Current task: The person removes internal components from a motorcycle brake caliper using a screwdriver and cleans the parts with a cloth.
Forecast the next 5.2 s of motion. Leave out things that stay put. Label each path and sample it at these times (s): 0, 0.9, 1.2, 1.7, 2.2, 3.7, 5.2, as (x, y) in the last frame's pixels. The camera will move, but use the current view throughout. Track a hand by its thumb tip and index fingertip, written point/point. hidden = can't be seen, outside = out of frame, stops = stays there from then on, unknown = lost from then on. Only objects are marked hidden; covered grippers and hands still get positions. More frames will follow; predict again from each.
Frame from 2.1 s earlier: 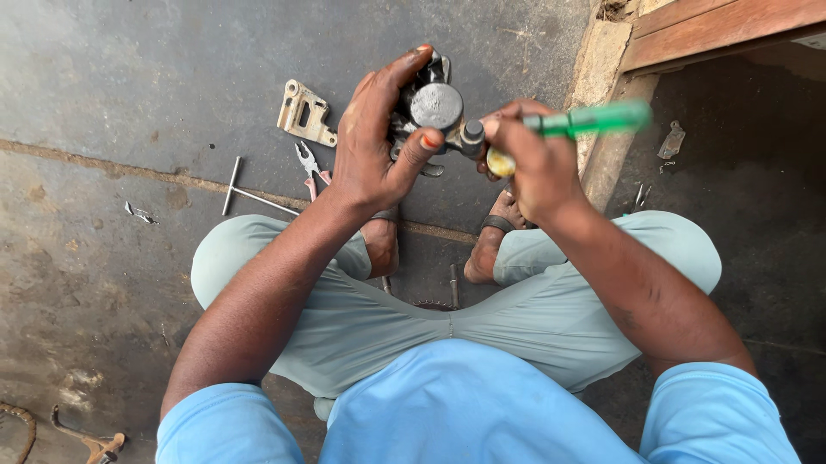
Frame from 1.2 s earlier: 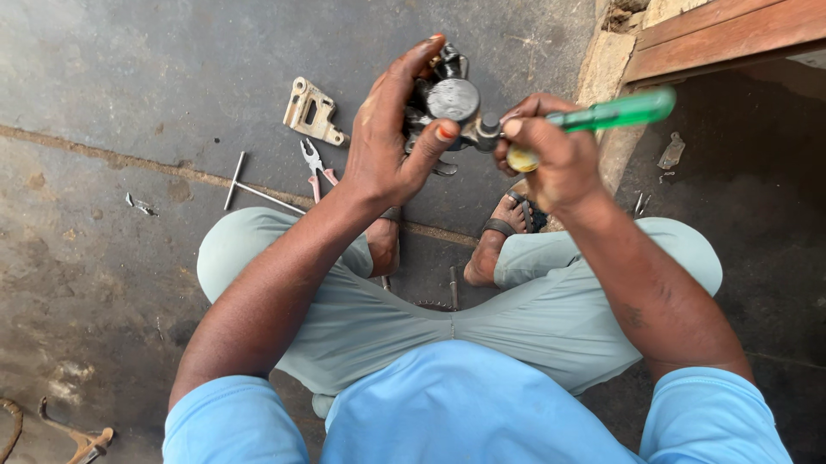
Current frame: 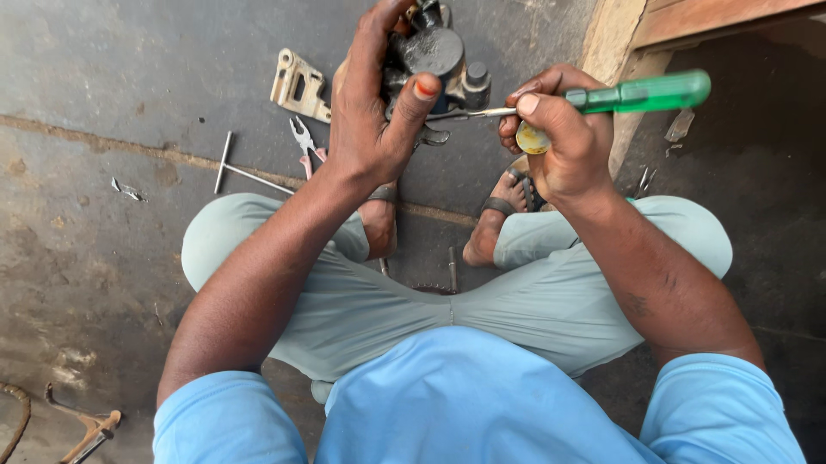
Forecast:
black metal brake caliper: (435, 64) (377, 49) (401, 60) (414, 74) (367, 62) (408, 63) (425, 78)
green-handled screwdriver: (583, 101) (588, 132) (605, 118) (585, 115) (560, 104) (567, 96) (562, 123)
left hand: (429, 92)/(404, 6) (305, 4)/(375, 4) (339, 4)/(403, 27) (365, 32)/(401, 40) (302, 6)/(360, 19) (369, 10)/(392, 26) (378, 25)/(424, 31)
right hand: (532, 104)/(522, 107) (539, 104)/(544, 94) (556, 90)/(559, 79) (535, 91)/(537, 78) (516, 88)/(517, 74) (521, 92)/(519, 70) (512, 108)/(521, 101)

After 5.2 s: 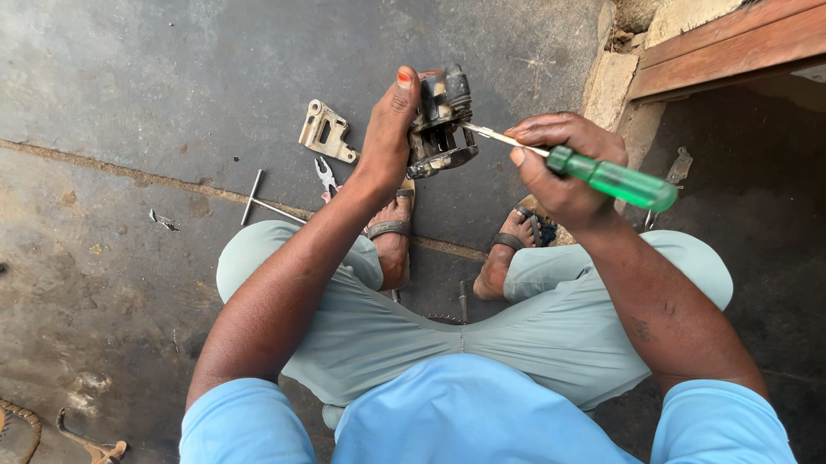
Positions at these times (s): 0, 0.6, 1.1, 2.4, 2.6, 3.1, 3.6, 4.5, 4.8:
black metal brake caliper: (441, 121) (448, 131) (451, 136) (422, 109) (389, 90) (405, 101) (422, 108) (449, 125) (442, 128)
green-handled screwdriver: (564, 161) (556, 170) (569, 145) (584, 152) (635, 123) (577, 161) (618, 157) (565, 164) (565, 146)
left hand: (403, 78)/(442, 82) (416, 87)/(448, 92) (418, 92)/(453, 103) (365, 59)/(440, 70) (323, 45)/(405, 47) (340, 56)/(416, 57) (365, 63)/(429, 80) (409, 90)/(441, 93) (398, 81)/(447, 106)
right hand: (518, 148)/(526, 141) (509, 152)/(522, 148) (523, 140)/(532, 138) (540, 137)/(549, 144) (589, 118)/(596, 120) (540, 134)/(547, 136) (565, 132)/(579, 123) (513, 143)/(519, 145) (512, 143)/(520, 140)

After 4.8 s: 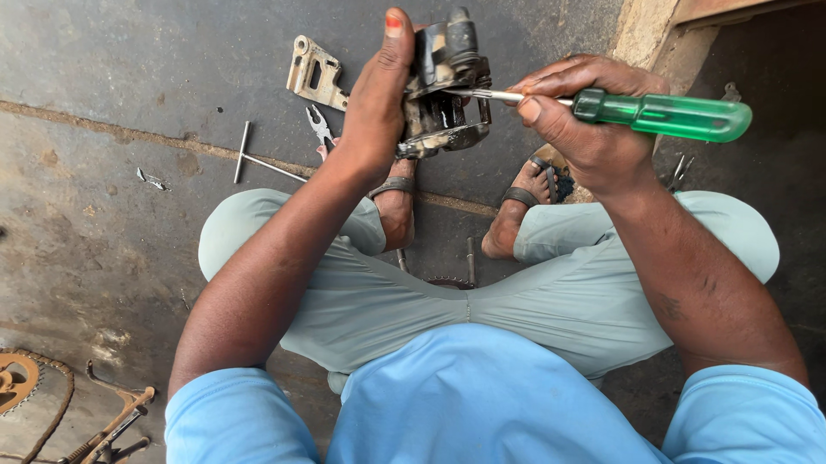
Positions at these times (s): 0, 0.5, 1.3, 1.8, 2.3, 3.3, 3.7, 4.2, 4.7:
black metal brake caliper: (445, 85) (447, 88) (433, 90) (433, 92) (443, 86) (450, 103) (445, 107) (442, 107) (437, 105)
green-handled screwdriver: (594, 106) (592, 104) (561, 98) (554, 95) (633, 112) (600, 125) (603, 113) (601, 108) (598, 100)
cylindrical metal caliper piston: hidden hidden (526, 142) (525, 141) hidden hidden hidden (548, 144) (548, 144)
left hand: (390, 29)/(452, 57) (389, 29)/(459, 57) (379, 31)/(456, 47) (379, 33)/(456, 48) (386, 35)/(451, 57) (409, 52)/(439, 87) (406, 79)/(418, 46) (389, 52)/(447, 60) (387, 56)/(426, 49)
right hand: (529, 103)/(538, 99) (525, 106)/(538, 103) (521, 100)/(517, 98) (515, 98)/(513, 104) (560, 95)/(561, 94) (528, 113)/(538, 109) (529, 112)/(540, 109) (531, 106)/(538, 103) (539, 103)/(548, 92)

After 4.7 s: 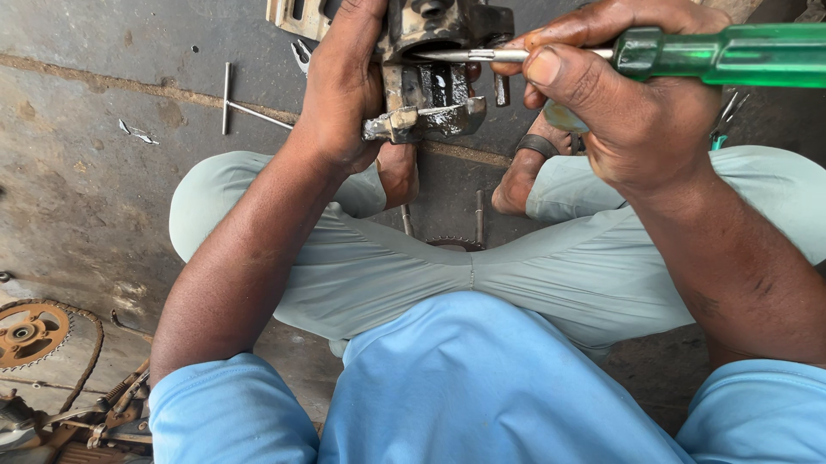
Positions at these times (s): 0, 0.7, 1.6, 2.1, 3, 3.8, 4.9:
black metal brake caliper: (432, 62) (435, 57) (427, 47) (432, 43) (432, 39) (454, 32) (536, 3)
green-handled screwdriver: (632, 55) (634, 52) outside outside outside outside outside
cylindrical metal caliper piston: (565, 113) (562, 115) (661, 56) (650, 46) outside (630, 42) (625, 76)
left hand: (368, 1)/outside (392, 17)/outside outside outside outside outside (427, 29)/(470, 39)
right hand: (556, 61)/(569, 45) (537, 77)/(541, 64) outside outside outside outside outside/(612, 44)

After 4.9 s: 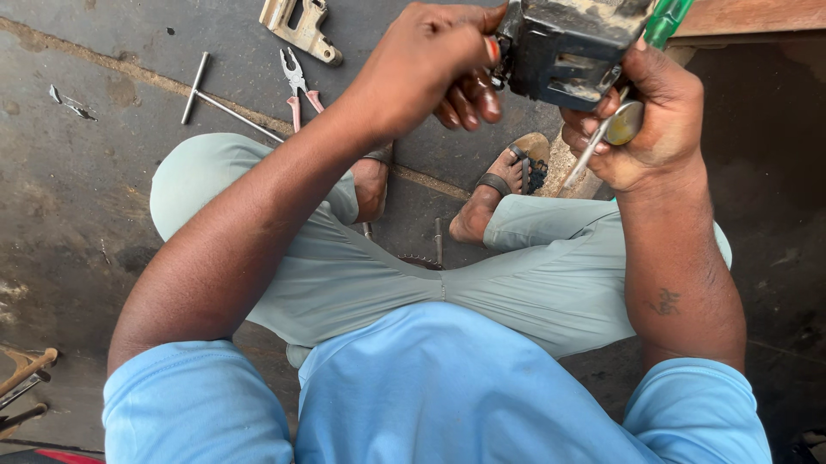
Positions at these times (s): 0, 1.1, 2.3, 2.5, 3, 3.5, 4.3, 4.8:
black metal brake caliper: (572, 46) (501, 35) (464, 16) (451, 14) (451, 13) (483, 20) (508, 41) (503, 47)
green-handled screwdriver: (647, 46) (646, 68) (625, 70) (623, 71) (626, 73) (614, 77) (611, 82) (650, 76)
left hand: (487, 41)/(509, 61) (511, 58)/(491, 32) outside/(477, 13) outside/(475, 16) outside/(461, 2) outside (522, 36)/(498, 29) (523, 74)/(493, 32)
right hand: (643, 45)/(618, 95) (640, 37)/(610, 53) (576, 56)/(575, 50) (575, 55)/(575, 49) (577, 56)/(579, 55) (564, 60)/(566, 64) (559, 66)/(567, 54) (594, 60)/(588, 68)

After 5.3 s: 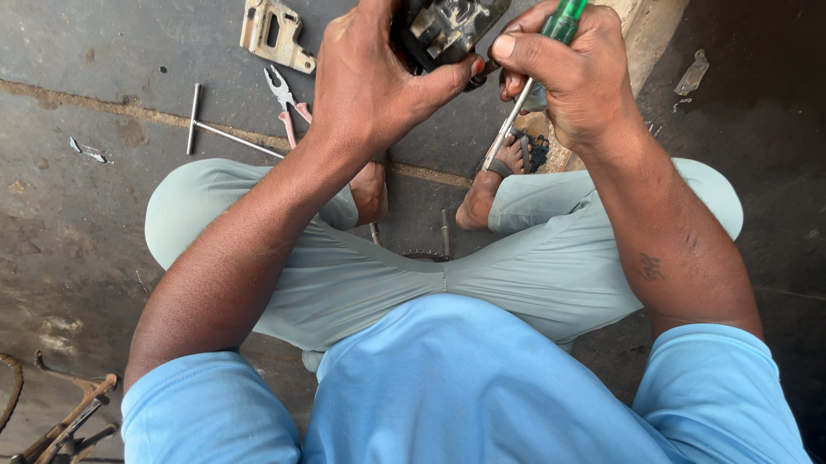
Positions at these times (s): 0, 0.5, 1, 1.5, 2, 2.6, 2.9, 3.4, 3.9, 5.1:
black metal brake caliper: (449, 31) outside outside outside outside outside outside outside outside outside
green-handled screwdriver: (555, 34) (568, 5) (528, 32) (516, 38) (511, 39) (509, 46) (506, 46) (507, 47) (506, 46) (541, 21)
cylindrical metal caliper piston: (534, 95) hidden hidden hidden hidden hidden hidden hidden hidden (521, 65)
left hand: (469, 64)/outside outside outside outside outside outside outside outside outside outside
right hand: (508, 42)/(504, 44) (510, 13)/(514, 10) (483, 35)/(482, 43) (472, 45)/(474, 48) (468, 48)/(471, 52) (465, 55)/(471, 57) (463, 56)/(469, 57) (464, 58)/(470, 58) (464, 58)/(470, 58) (507, 8)/(494, 21)

